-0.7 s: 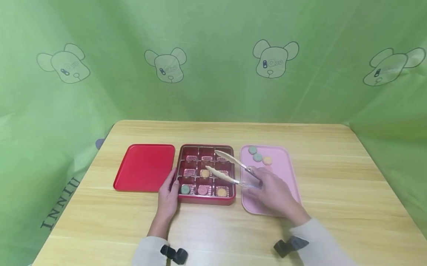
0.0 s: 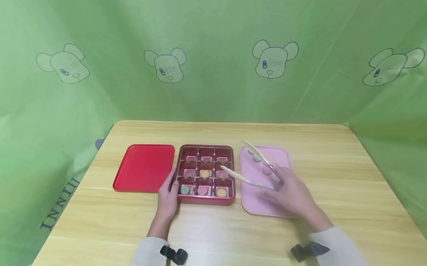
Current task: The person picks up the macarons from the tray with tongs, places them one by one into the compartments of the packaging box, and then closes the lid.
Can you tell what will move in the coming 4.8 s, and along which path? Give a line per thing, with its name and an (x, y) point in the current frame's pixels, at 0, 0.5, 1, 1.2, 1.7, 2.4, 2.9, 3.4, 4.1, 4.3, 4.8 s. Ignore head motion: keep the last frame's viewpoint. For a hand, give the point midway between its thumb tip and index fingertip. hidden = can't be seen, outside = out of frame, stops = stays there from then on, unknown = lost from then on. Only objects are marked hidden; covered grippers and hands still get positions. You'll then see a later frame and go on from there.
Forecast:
metal tongs with cream tips: (258, 171) (277, 178) (286, 184) (288, 185) (288, 183) (287, 181) (274, 172) (257, 167) (223, 172) (220, 172) (214, 175)
pink macaron: (268, 170) (268, 170) (268, 170) (268, 170) (268, 170) (265, 165) (252, 158) (234, 156) (200, 163) (197, 163) (191, 167)
right hand: (274, 178) (295, 181) (304, 189) (305, 191) (305, 190) (304, 187) (290, 179) (274, 175) (241, 177) (238, 177) (232, 179)

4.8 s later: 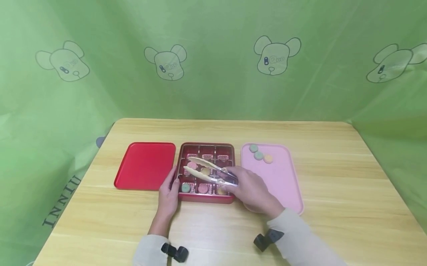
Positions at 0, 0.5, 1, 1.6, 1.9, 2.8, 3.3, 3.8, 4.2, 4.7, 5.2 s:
metal tongs with cream tips: (215, 173) (215, 173) (227, 166) (251, 165) (266, 167) (288, 171) stops
right hand: (233, 178) (235, 177) (245, 172) (270, 172) (283, 174) (304, 177) stops

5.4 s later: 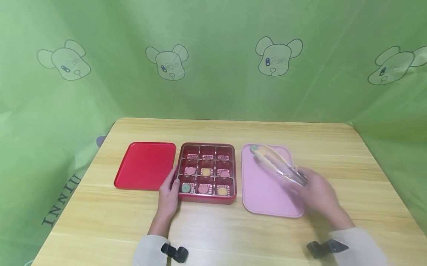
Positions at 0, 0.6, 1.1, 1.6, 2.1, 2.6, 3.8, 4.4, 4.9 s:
metal tongs with cream tips: (282, 167) (259, 162) (249, 163) (249, 164) (259, 163) (271, 165) (279, 169) (279, 169) (269, 163)
yellow macaron: (262, 151) (237, 148) (227, 153) (224, 157) stops
green macaron: (258, 158) (258, 158) (258, 158) (258, 158) (258, 158) (258, 158) (259, 155) (259, 155) (248, 148)
right hand: (300, 173) (277, 168) (267, 169) (268, 169) (276, 170) (289, 172) (296, 175) (296, 175) (287, 169)

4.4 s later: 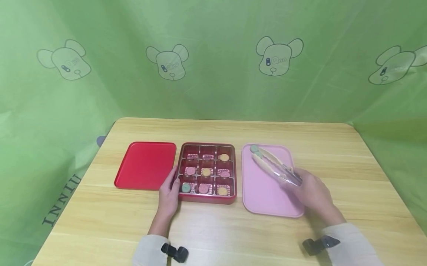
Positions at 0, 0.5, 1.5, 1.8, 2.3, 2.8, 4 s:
metal tongs with cream tips: (279, 169) (270, 163) (238, 160) (233, 162) (233, 162) (234, 163) (267, 158)
green macaron: (260, 154) (248, 148) (217, 149) (212, 152) (211, 153) (208, 157) (208, 157)
right hand: (296, 175) (287, 169) (257, 167) (252, 168) (251, 169) (252, 168) (284, 164)

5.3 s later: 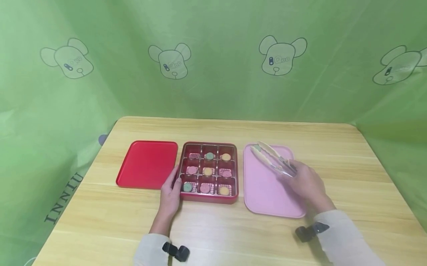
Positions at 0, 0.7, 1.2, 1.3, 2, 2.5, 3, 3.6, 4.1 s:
metal tongs with cream tips: (276, 160) (276, 160) (273, 156) (271, 156) (246, 154) (227, 156) (218, 157) (217, 158) (229, 158)
green macaron: (257, 148) (257, 148) (252, 143) (249, 142) (223, 141) (205, 146) (196, 149) (194, 156) (194, 156)
right hand: (293, 167) (293, 167) (291, 163) (288, 162) (262, 160) (245, 162) (236, 162) (235, 163) (247, 161)

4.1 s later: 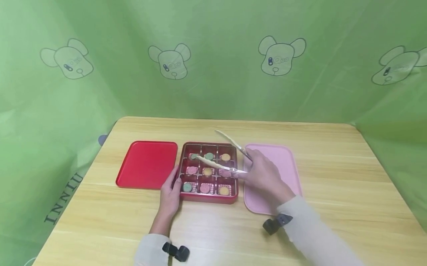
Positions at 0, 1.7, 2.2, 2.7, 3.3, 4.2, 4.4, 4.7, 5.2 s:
metal tongs with cream tips: (228, 158) (329, 171) (335, 176) (336, 178) (336, 179) (339, 183) stops
right hand: (246, 161) (336, 174) (345, 181) (346, 182) (346, 183) (293, 152) (270, 152) (237, 151) (198, 156)

